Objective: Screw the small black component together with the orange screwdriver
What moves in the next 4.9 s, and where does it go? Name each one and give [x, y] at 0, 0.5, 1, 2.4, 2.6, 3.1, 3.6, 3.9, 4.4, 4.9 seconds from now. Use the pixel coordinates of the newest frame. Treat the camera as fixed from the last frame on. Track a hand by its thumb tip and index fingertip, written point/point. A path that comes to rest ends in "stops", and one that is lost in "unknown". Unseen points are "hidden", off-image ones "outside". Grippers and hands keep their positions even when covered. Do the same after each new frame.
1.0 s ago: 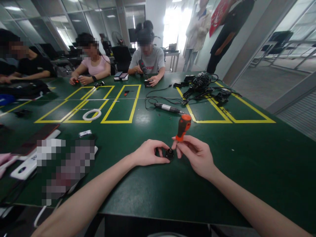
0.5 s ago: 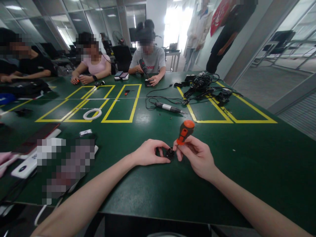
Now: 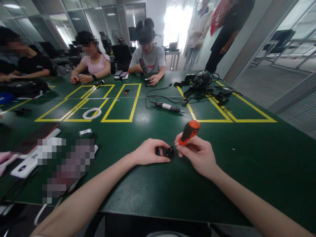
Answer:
right hand: [176, 145]/[178, 149] [179, 143]/[175, 142] [181, 140]/[176, 144] [176, 146]/[179, 149] [179, 143]/[176, 149] [180, 142]/[178, 147] [178, 142]/[179, 145] [181, 142]/[176, 142] [178, 142]/[174, 145] [179, 142]/[176, 146]

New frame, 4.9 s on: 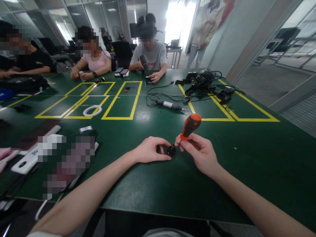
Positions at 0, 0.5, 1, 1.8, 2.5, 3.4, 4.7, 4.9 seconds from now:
right hand: [181, 140]/[178, 144] [179, 143]/[178, 146] [175, 145]/[180, 148] [178, 142]/[179, 145] [181, 140]/[178, 143] [179, 142]/[180, 145] [175, 142]/[179, 149] [179, 140]/[173, 146]

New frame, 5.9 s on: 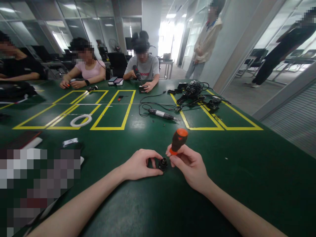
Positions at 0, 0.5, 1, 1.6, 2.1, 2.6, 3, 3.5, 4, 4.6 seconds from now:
right hand: [170, 156]/[170, 160] [168, 157]/[172, 161] [167, 156]/[170, 158] [166, 159]/[170, 156] [171, 156]/[169, 158] [171, 156]/[169, 156] [171, 155]/[170, 160] [169, 154]/[172, 153] [172, 153]/[170, 156] [172, 154]/[173, 154]

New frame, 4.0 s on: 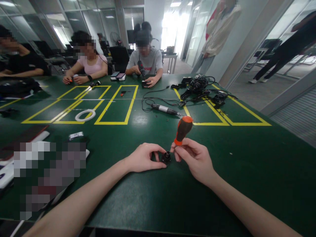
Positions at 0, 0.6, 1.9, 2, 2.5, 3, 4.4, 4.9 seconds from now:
orange and black screwdriver: [179, 140] [181, 142] [184, 144] [183, 145] [182, 141] [182, 139] [182, 139] [179, 143]

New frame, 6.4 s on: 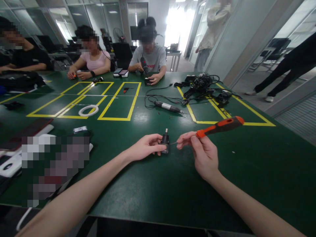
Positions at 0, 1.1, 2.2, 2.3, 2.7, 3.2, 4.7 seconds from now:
orange and black screwdriver: [202, 133] [205, 137] [198, 158] [198, 162] [199, 162] [199, 167] [200, 134]
left hand: [169, 150]/[168, 145] [169, 150]/[168, 145] [162, 144]/[162, 146] [165, 145]/[162, 145] [167, 146]/[164, 145] [168, 146]/[164, 146] [164, 155]/[165, 153]
right hand: [192, 136]/[183, 139] [192, 137]/[183, 142] [177, 147]/[174, 157] [176, 148]/[175, 159] [179, 150]/[178, 161] [177, 154]/[174, 164] [176, 137]/[184, 151]

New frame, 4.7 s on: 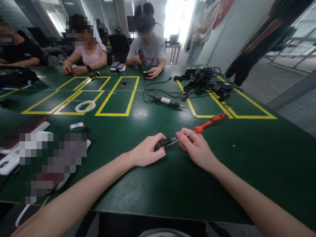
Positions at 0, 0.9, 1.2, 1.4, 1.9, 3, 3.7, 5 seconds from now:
orange and black screwdriver: [200, 128] [200, 128] [200, 128] [200, 129] [201, 132] [197, 144] [203, 145] [176, 124]
small black component: [164, 143] [162, 141] [162, 142] [162, 141] [162, 141] [154, 128] [162, 138] [165, 138]
left hand: [163, 150]/[165, 148] [163, 147]/[164, 147] [163, 148]/[163, 148] [163, 147]/[163, 147] [162, 147]/[162, 146] [161, 133]/[158, 128] [159, 142]/[165, 138] [159, 130]/[165, 135]
right hand: [175, 132]/[183, 145] [169, 138]/[178, 141] [171, 137]/[177, 141] [169, 139]/[177, 140] [171, 141]/[176, 142] [169, 139]/[186, 152] [176, 150]/[173, 151] [167, 131]/[168, 125]

